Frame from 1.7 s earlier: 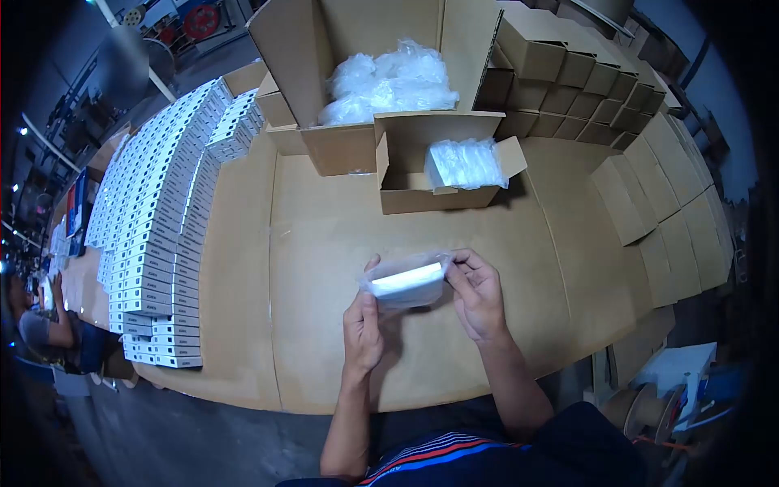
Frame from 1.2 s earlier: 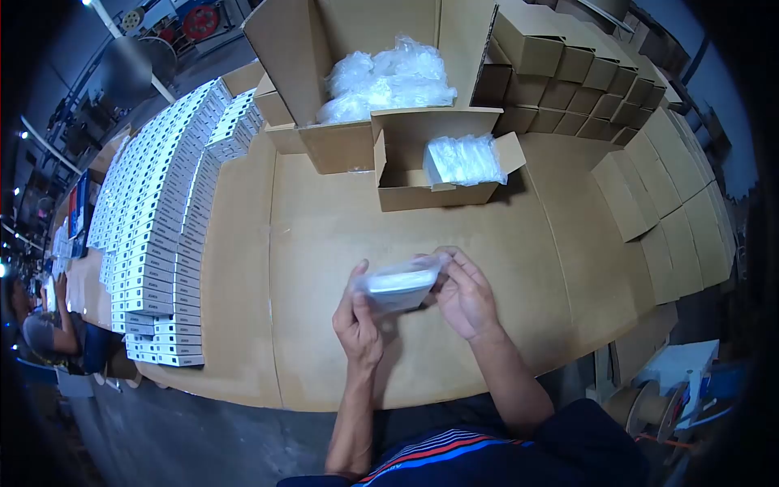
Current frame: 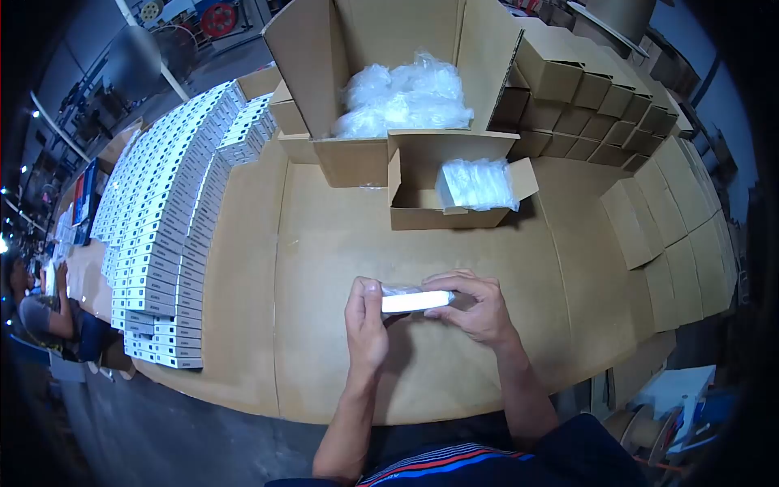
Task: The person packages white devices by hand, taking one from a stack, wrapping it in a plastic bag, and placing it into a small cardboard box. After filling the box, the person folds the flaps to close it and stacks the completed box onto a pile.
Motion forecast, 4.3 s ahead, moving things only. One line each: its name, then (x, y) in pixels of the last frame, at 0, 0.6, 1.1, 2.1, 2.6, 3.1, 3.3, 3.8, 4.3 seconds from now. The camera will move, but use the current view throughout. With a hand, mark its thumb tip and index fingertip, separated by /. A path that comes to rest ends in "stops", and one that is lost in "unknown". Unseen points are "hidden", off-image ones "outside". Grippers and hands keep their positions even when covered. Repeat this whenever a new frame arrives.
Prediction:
white box in plastic bag: (416, 301) (413, 300) (446, 171) (437, 189) stops
small white product box: hidden hidden hidden hidden (135, 319) (134, 322) (140, 331) (156, 353) (356, 234)
left hand: (370, 284)/(386, 288) (411, 305)/(409, 293) (395, 264)/(399, 206) (340, 277)/(312, 242) (169, 334)/(151, 321) (157, 331)/(139, 313) (160, 338)/(143, 323) (185, 372)/(169, 372) (336, 288)/(316, 269)
right hand: (426, 314)/(426, 289) (439, 310)/(434, 291) (456, 196)/(466, 180) (436, 218)/(453, 191) (236, 308)/(213, 285) (172, 299)/(144, 292) (172, 302)/(145, 291) (179, 322)/(166, 287) (369, 246)/(351, 251)

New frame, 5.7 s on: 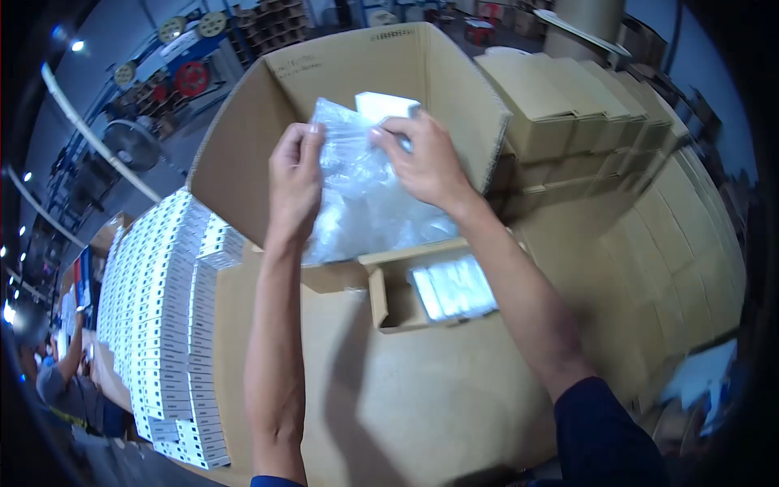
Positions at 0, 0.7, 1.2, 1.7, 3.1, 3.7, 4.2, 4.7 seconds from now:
small white product box: (387, 116) (487, 375) (485, 425) (461, 412) (466, 433) (428, 478) (410, 443) (393, 441)
clear plastic bag: (348, 152) (429, 416) (424, 443) (414, 432) (419, 448) (419, 459) (421, 447) (406, 457)
left hand: (320, 128)/(326, 143) (383, 428)/(376, 433) (405, 452)/(375, 420) (344, 448)/(333, 431) (434, 457)/(406, 432) (428, 457)/(406, 442) (426, 452)/(401, 429) (377, 439)/(391, 425)
right hand: (370, 138)/(374, 141) (483, 381)/(475, 389) (479, 432)/(473, 422) (458, 432)/(457, 428) (459, 453)/(456, 442) (451, 466)/(473, 448) (429, 452)/(414, 459) (414, 438)/(399, 421)

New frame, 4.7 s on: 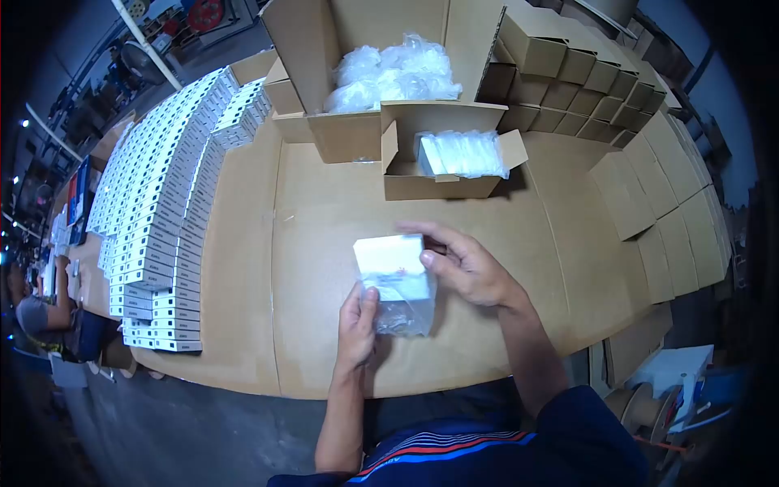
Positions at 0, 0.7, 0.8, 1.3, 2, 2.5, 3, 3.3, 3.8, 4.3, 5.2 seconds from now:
small white product box: (393, 270) (403, 278) (408, 275) (413, 276) (412, 275) (415, 281) (414, 272) (444, 142) (419, 150) stops
clear plastic bag: (402, 304) (400, 284) (404, 281) (413, 276) (412, 269) (412, 281) (412, 277) (444, 142) (419, 150) stops
left hand: (371, 288)/(386, 278) (359, 276)/(371, 249) (364, 277)/(375, 249) (391, 283)/(359, 245) (376, 262)/(393, 262) (409, 288)/(395, 250) (403, 280)/(403, 257) (404, 215)/(391, 170) (397, 212)/(378, 165) (370, 232)/(344, 184) (154, 302)/(138, 284)
right hand: (417, 257)/(403, 237) (440, 260)/(437, 255) (442, 258)/(438, 255) (457, 242)/(453, 243) (443, 276)/(441, 263) (430, 291)/(426, 269) (443, 279)/(437, 262) (457, 162)/(468, 153) (421, 164)/(430, 160) (408, 187)/(424, 148) (172, 270)/(142, 261)

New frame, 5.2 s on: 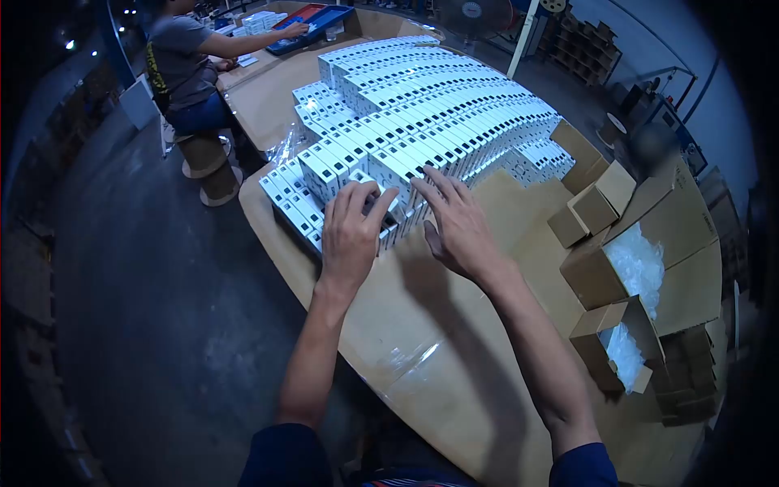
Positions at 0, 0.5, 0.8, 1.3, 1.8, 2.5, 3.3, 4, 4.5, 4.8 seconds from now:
small white product box: (375, 195) (426, 263) (558, 302) (698, 305) (680, 270) (663, 345) (598, 415) (588, 417) (590, 430) (586, 425)
clear plastic bag: hidden hidden hidden (648, 286) (667, 257) (643, 350) (581, 403) (579, 422) (573, 410) (571, 402)
left hand: (378, 218)/(393, 192) (412, 301)/(426, 290) (539, 329)/(548, 322) (646, 294)/(644, 282) (672, 242)/(666, 241) (650, 347)/(652, 318) (573, 397)/(574, 391) (591, 415)/(590, 410) (594, 366)/(584, 353) (564, 427)/(570, 397)
right hand: (433, 223)/(418, 182) (474, 263)/(490, 212) (558, 318)/(554, 295) (686, 315)/(690, 302) (668, 278)/(671, 275) (660, 350)/(651, 348) (591, 426)/(585, 413) (571, 429)/(573, 423) (578, 439)/(574, 439) (569, 434)/(574, 424)

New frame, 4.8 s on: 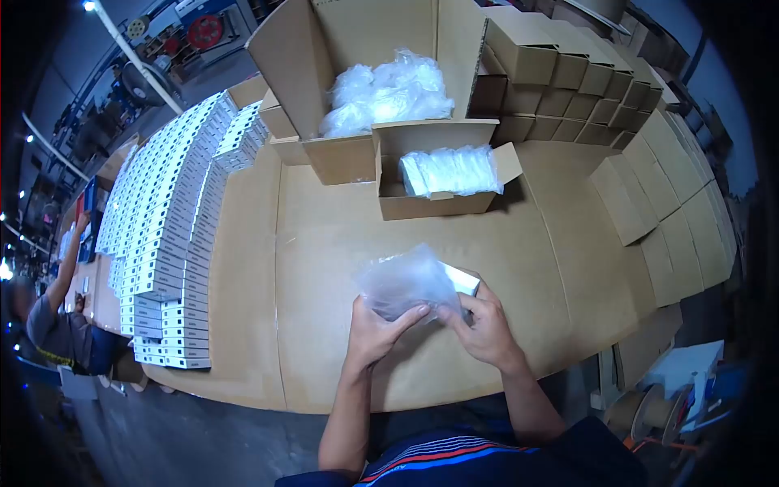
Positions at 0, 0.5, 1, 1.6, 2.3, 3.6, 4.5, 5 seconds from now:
small white product box: (458, 284) (427, 253) (418, 280) (407, 290) (409, 298) (405, 298) (397, 161) (395, 175)
clear plastic bag: (405, 285) (420, 312) (420, 312) (406, 294) (409, 296) (403, 302) (397, 161) (395, 175)
left hand: (426, 312)/(407, 278) (426, 321)/(410, 290) (407, 307)/(403, 288) (370, 295)/(380, 272) (390, 285)/(400, 280) (403, 303)/(399, 293) (396, 222)/(374, 188) (397, 233)/(372, 191)
right hand: (443, 311)/(441, 296) (453, 279)/(481, 238) (431, 263)/(436, 247) (446, 275)/(439, 267) (423, 289)/(417, 275) (435, 306)/(428, 289) (407, 189)/(410, 171) (406, 193)/(410, 189)

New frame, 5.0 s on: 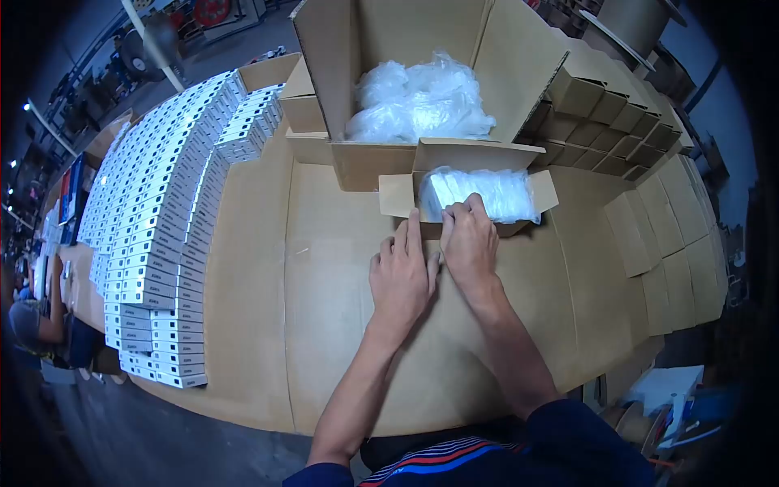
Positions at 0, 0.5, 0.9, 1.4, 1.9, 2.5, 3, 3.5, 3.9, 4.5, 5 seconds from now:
small white product box: hidden hidden (122, 320) (136, 331) (163, 339) (360, 169) (476, 58) (435, 36) (487, 87) (484, 292) (478, 318)
clear plastic bag: hidden hidden hidden hidden hidden hidden (385, 96) (419, 90) (445, 181) (454, 333) (446, 346)
left hand: (433, 258)/(412, 212) (322, 323)/(290, 291) (160, 332)/(130, 316) (157, 337)/(141, 322) (199, 365)/(184, 361) (334, 235)/(323, 214) (374, 97)/(360, 91) (411, 54)/(405, 38) (435, 140)/(416, 109) (408, 330)/(413, 292) (468, 346)/(449, 337)
right hand: (445, 215)/(450, 211) (386, 274)/(390, 217) (206, 316)/(167, 299) (173, 294)/(143, 277) (191, 341)/(171, 297) (373, 203)/(352, 196) (464, 89)/(454, 65) (415, 65)/(408, 61) (477, 101)/(464, 115) (498, 295)/(479, 292) (491, 312)/(468, 311)

